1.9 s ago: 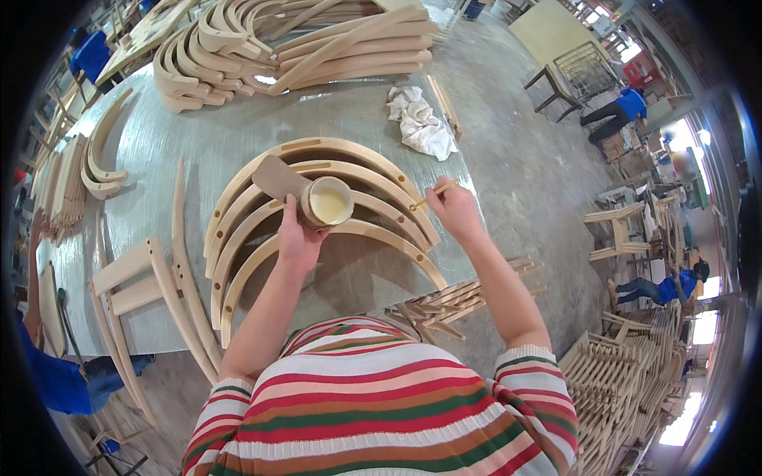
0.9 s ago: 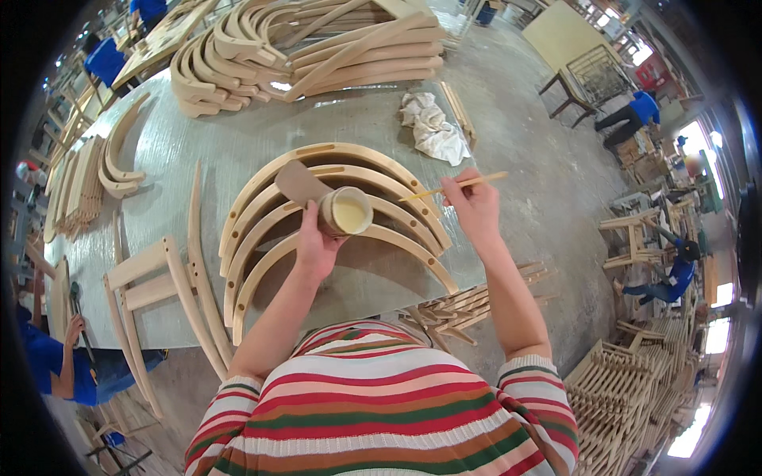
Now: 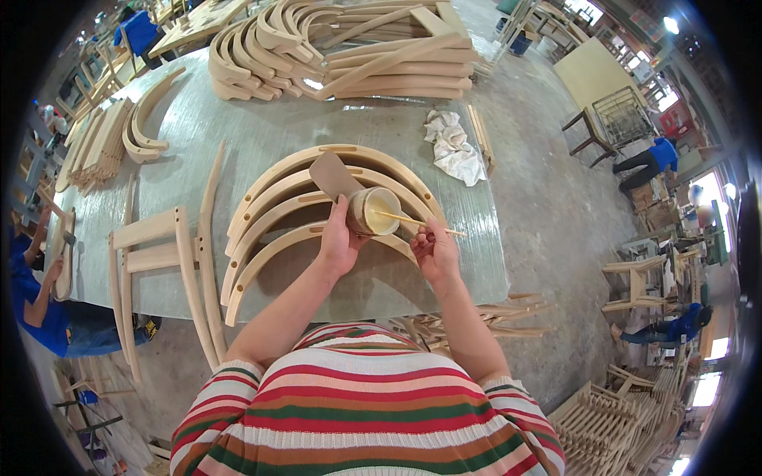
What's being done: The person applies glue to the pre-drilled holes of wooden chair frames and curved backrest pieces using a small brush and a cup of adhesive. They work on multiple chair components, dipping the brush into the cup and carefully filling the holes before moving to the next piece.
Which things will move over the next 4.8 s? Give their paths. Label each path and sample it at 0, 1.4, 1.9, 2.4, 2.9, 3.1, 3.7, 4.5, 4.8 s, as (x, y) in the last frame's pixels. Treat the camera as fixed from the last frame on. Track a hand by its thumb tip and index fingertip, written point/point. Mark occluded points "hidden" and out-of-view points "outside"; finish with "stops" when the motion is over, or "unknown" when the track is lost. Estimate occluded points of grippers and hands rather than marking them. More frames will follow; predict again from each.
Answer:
glue cup with flat brown card: (374, 211) (357, 218) (370, 223) (372, 229) (366, 230) (351, 230) (355, 235) (348, 223) (335, 218)
thin wooden glue brush: (418, 221) (436, 218) (461, 217) (432, 229) (474, 235) (480, 260) (450, 265) (488, 278) (440, 245)
left hand: (340, 197)/(360, 192) (321, 208)/(343, 200) (337, 207)/(352, 201) (339, 216)/(356, 210) (334, 220)/(352, 212) (319, 225)/(338, 214) (319, 229)/(342, 218) (315, 211)/(336, 204) (303, 201)/(322, 198)
right hand: (434, 218)/(432, 223) (431, 222)/(436, 219) (455, 210)/(459, 217) (451, 227)/(451, 228) (481, 227)/(480, 236) (474, 252)/(479, 261) (443, 266)/(451, 268) (499, 270)/(497, 277) (458, 241)/(455, 248)

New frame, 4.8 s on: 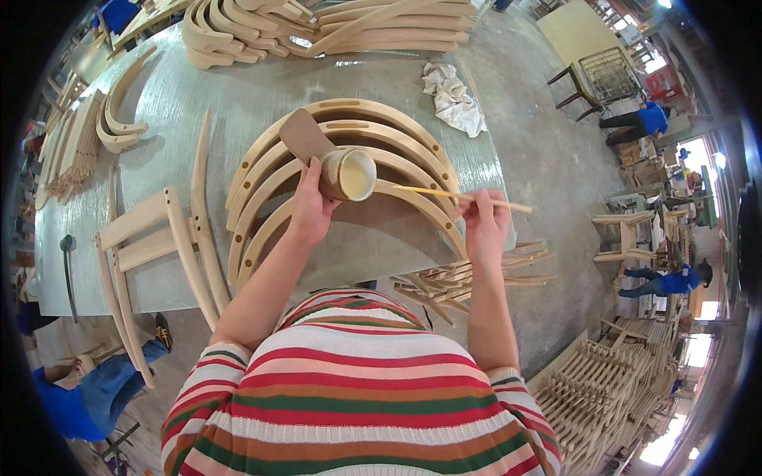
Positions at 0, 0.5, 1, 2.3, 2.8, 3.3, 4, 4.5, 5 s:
glue cup with flat brown card: (348, 175) (314, 159) (316, 118) (255, 141) (264, 134) (263, 136) (266, 141) (286, 130) (306, 133)
thin wooden glue brush: (462, 196) (377, 144) (375, 116) (387, 101) (375, 100) (374, 95) (376, 90) (369, 90) (375, 121)
left hand: (312, 160)/(331, 154) (277, 152)/(296, 143) (283, 113)/(304, 107) (223, 146)/(244, 132) (232, 137)/(252, 125) (230, 140)/(251, 129) (232, 144)/(254, 131) (253, 126)/(270, 117) (269, 128)/(290, 117)
right hand: (480, 192)/(477, 199) (389, 128)/(388, 139) (386, 108)/(388, 116) (384, 99)/(388, 104) (372, 100)/(379, 102) (369, 96)/(378, 97) (369, 92)/(378, 93) (366, 89)/(368, 92) (392, 116)/(391, 115)

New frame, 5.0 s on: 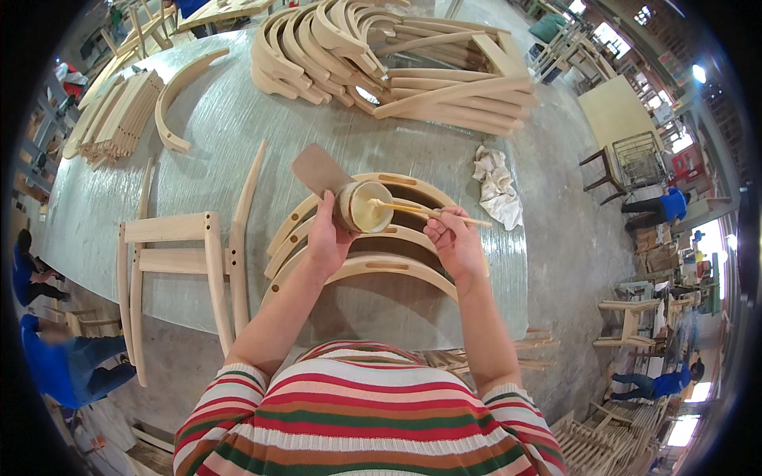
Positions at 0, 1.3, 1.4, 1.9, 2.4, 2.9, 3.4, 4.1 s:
glue cup with flat brown card: (363, 207) (321, 200) (322, 200) (322, 193) (328, 193) (334, 194) (323, 205) (338, 219)
thin wooden glue brush: (431, 213) (452, 220) (456, 224) (441, 215) (417, 211) (404, 218) (419, 213) (457, 220)
left hand: (329, 193)/(350, 186) (287, 194)/(308, 186) (288, 194)/(310, 186) (289, 187)/(311, 179) (293, 184)/(317, 175) (297, 183)/(322, 176) (286, 195)/(311, 185) (305, 205)/(325, 198)
right hand: (448, 212)/(447, 210) (455, 218)/(454, 220) (453, 218)/(452, 221) (436, 212)/(441, 216) (413, 207)/(420, 210) (405, 217)/(407, 211) (410, 206)/(419, 212) (441, 220)/(445, 216)

